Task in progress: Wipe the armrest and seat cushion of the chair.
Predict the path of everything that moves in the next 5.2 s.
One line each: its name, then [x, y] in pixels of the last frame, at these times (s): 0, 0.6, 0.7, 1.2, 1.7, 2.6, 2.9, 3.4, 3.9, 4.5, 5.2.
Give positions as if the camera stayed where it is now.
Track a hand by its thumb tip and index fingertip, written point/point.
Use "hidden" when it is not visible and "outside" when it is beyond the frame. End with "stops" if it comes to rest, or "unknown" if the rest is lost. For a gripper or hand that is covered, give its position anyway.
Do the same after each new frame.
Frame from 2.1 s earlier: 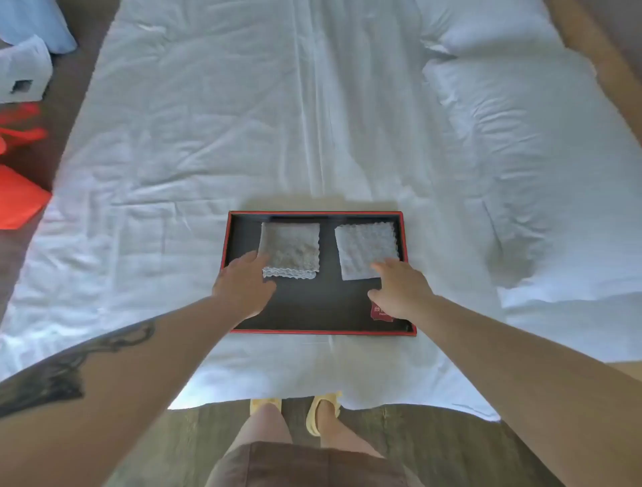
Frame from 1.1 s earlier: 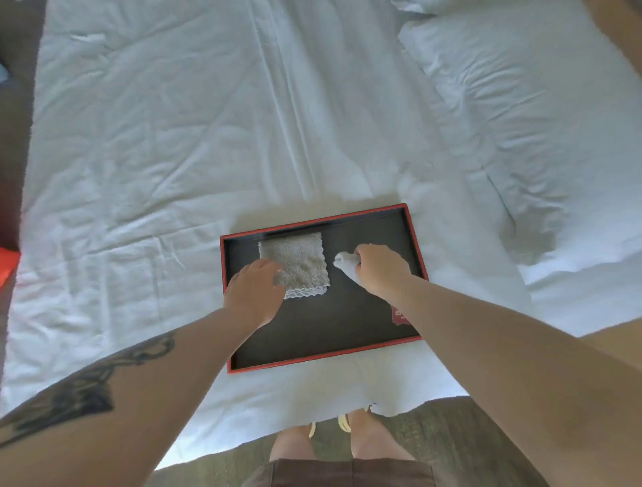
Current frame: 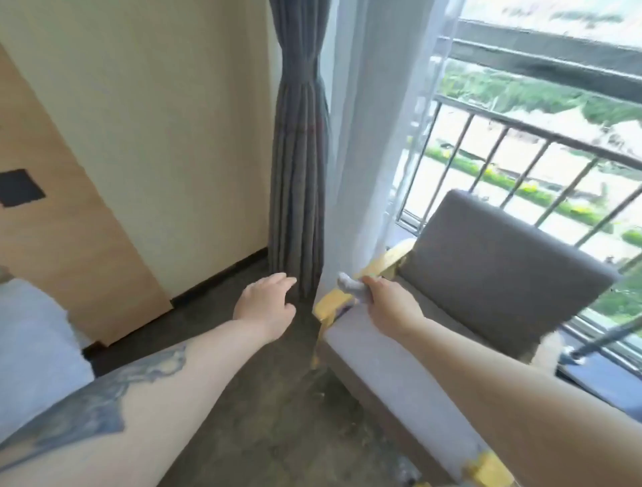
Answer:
light blue scalloped cloth: [356, 287] [479, 320] [464, 319] [398, 306] [384, 287] [328, 305] [325, 311] [328, 310] [344, 295] [330, 297] [336, 293]
left hand: [288, 298]/[294, 270] [404, 296]/[414, 279] [390, 297]/[402, 282] [342, 291]/[352, 282] [358, 257]/[368, 255] [370, 266]/[384, 265] [386, 262]/[399, 262] [383, 264]/[398, 263] [379, 266]/[395, 268] [376, 268]/[392, 273] [377, 269]/[393, 274]
right hand: [377, 299]/[359, 285] [493, 343]/[476, 323] [477, 342]/[461, 323] [407, 325]/[397, 313] [390, 301]/[387, 293] [312, 308]/[320, 301] [301, 312]/[327, 301] [314, 303]/[336, 312] [337, 289]/[354, 297] [320, 289]/[337, 295] [325, 285]/[342, 291]

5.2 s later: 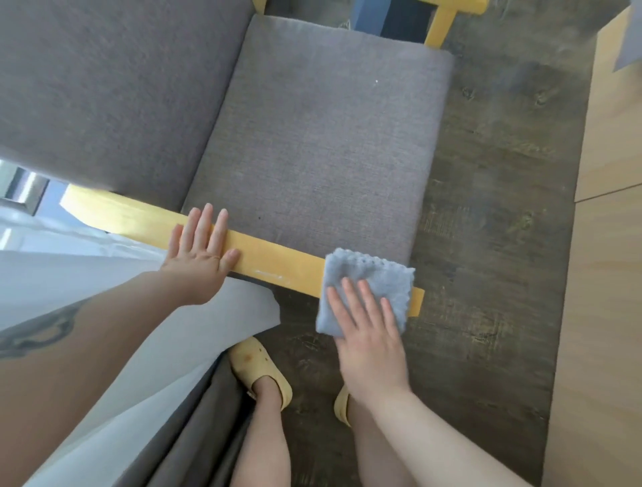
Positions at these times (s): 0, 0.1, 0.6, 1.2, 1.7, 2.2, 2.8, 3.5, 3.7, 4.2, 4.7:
light blue scalloped cloth: [365, 293] [391, 291] [367, 282] [383, 298] [402, 294] [349, 285] [403, 303] [361, 296] [277, 270] [301, 279] [331, 273]
left hand: [233, 245]/[221, 208] [230, 248]/[222, 209] [205, 237]/[207, 206] [207, 235]/[210, 204] [206, 236]/[211, 205] [205, 239]/[195, 203] [196, 244]/[191, 210] [196, 243]/[193, 205] [198, 242]/[194, 207] [194, 246]/[191, 209] [191, 245]/[189, 209]
right hand: [342, 331]/[339, 288] [360, 323]/[366, 281] [329, 294]/[346, 259] [347, 331]/[356, 286] [362, 309]/[388, 275] [313, 306]/[327, 271] [364, 308]/[399, 285] [324, 317]/[345, 280] [239, 298]/[251, 257] [271, 312]/[274, 268] [299, 297]/[310, 258]

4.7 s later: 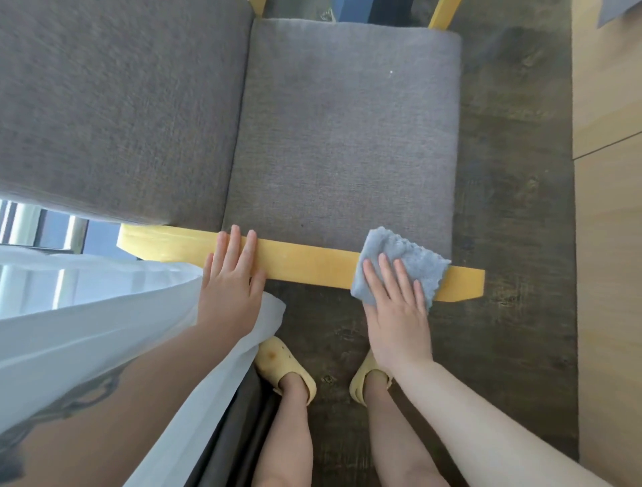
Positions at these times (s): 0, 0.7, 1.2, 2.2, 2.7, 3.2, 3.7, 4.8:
light blue scalloped cloth: [399, 270] [427, 289] [470, 285] [342, 271] [316, 259] [312, 266] [269, 248] [220, 248]
left hand: [257, 265]/[249, 230] [293, 269]/[290, 236] [290, 269]/[288, 237] [212, 263]/[196, 229] [187, 258]/[172, 225] [158, 269]/[143, 238] [135, 261]/[127, 231] [121, 259]/[123, 231]
right hand: [371, 297]/[376, 258] [398, 316]/[400, 277] [436, 299]/[456, 267] [315, 305]/[314, 266] [297, 297]/[289, 258] [291, 295]/[289, 259] [234, 269]/[244, 229] [211, 285]/[189, 250]

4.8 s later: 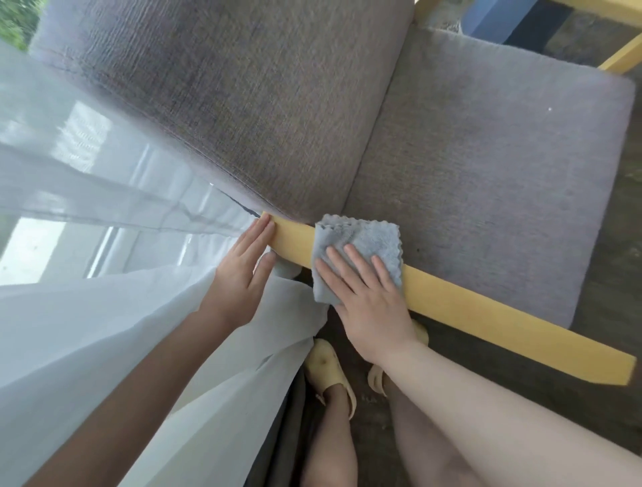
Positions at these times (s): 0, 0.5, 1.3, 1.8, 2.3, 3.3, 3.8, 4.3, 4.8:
light blue scalloped cloth: [358, 261] [330, 252] [425, 275] [463, 301] [514, 323] [633, 376] [632, 368] [572, 353] [451, 304]
left hand: [270, 251]/[270, 221] [263, 248]/[262, 221] [330, 276]/[330, 242] [378, 277]/[362, 240] [440, 291]/[421, 257] [492, 310]/[476, 269] [493, 308]/[477, 267] [438, 279]/[410, 240] [369, 265]/[351, 231]
right hand: [339, 296]/[327, 255] [302, 287]/[297, 246] [390, 291]/[400, 253] [420, 290]/[447, 258] [473, 335]/[485, 296] [590, 388]/[598, 350] [594, 368]/[599, 332] [518, 346]/[545, 319] [413, 333]/[418, 291]

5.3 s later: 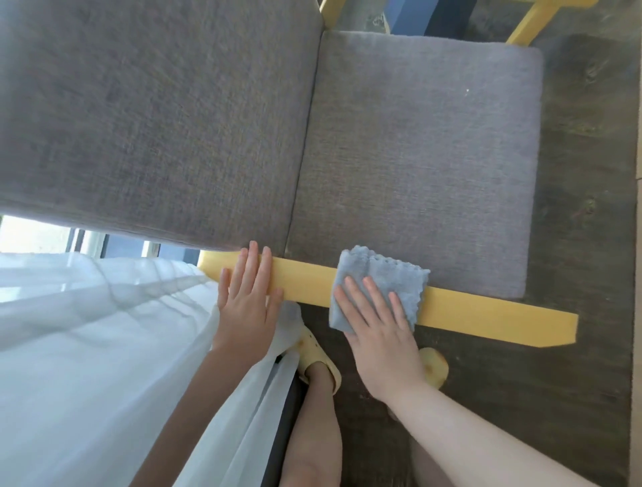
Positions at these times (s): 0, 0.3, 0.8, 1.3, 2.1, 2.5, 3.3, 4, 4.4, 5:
light blue scalloped cloth: [378, 291] [306, 278] [377, 286] [482, 311] [568, 323] [551, 332] [371, 285] [290, 273] [301, 271] [227, 261]
left hand: [274, 286]/[265, 250] [252, 296]/[252, 258] [271, 291]/[259, 254] [366, 282]/[349, 246] [439, 297]/[424, 260] [417, 300]/[416, 264] [272, 291]/[270, 258] [229, 285]/[215, 254] [207, 268]/[203, 241] [185, 265]/[194, 253]
right hand: [350, 328]/[345, 287] [286, 321]/[274, 280] [348, 317]/[345, 278] [438, 317]/[458, 285] [534, 320]/[544, 292] [504, 337]/[519, 307] [350, 322]/[334, 285] [265, 307]/[254, 265] [278, 302]/[261, 263] [206, 291]/[188, 258]

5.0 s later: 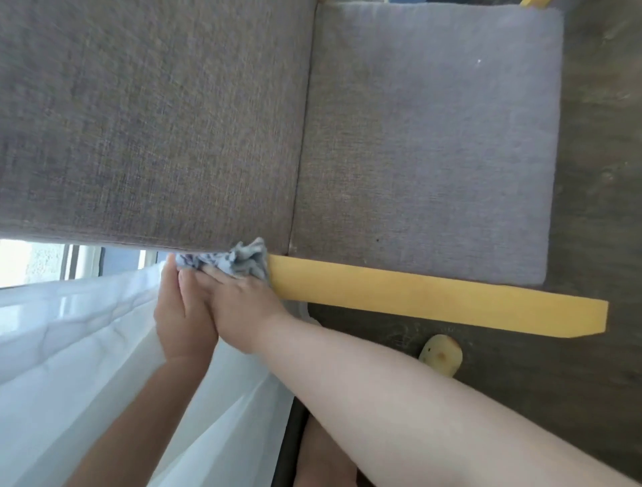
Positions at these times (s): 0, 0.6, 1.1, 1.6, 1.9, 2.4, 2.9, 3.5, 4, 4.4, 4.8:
light blue scalloped cloth: [229, 263] [374, 285] [588, 323] [587, 300] [620, 311] [574, 311] outside outside outside [459, 17] [502, 57]
left hand: [183, 271]/[194, 256] [294, 281]/[271, 250] [449, 309]/[433, 268] [531, 314]/[497, 268] [505, 294]/[476, 254] [510, 286]/[472, 248] outside outside [609, 9]/[546, 18] [482, 119]/[445, 119] [480, 137]/[444, 128]
right hand: [209, 296]/[187, 262] [348, 321]/[340, 279] [534, 350]/[549, 302] [549, 289]/[533, 275] [603, 307]/[594, 284] [539, 336]/[522, 296] outside outside outside [473, 35]/[450, 36] [518, 21]/[489, 37]

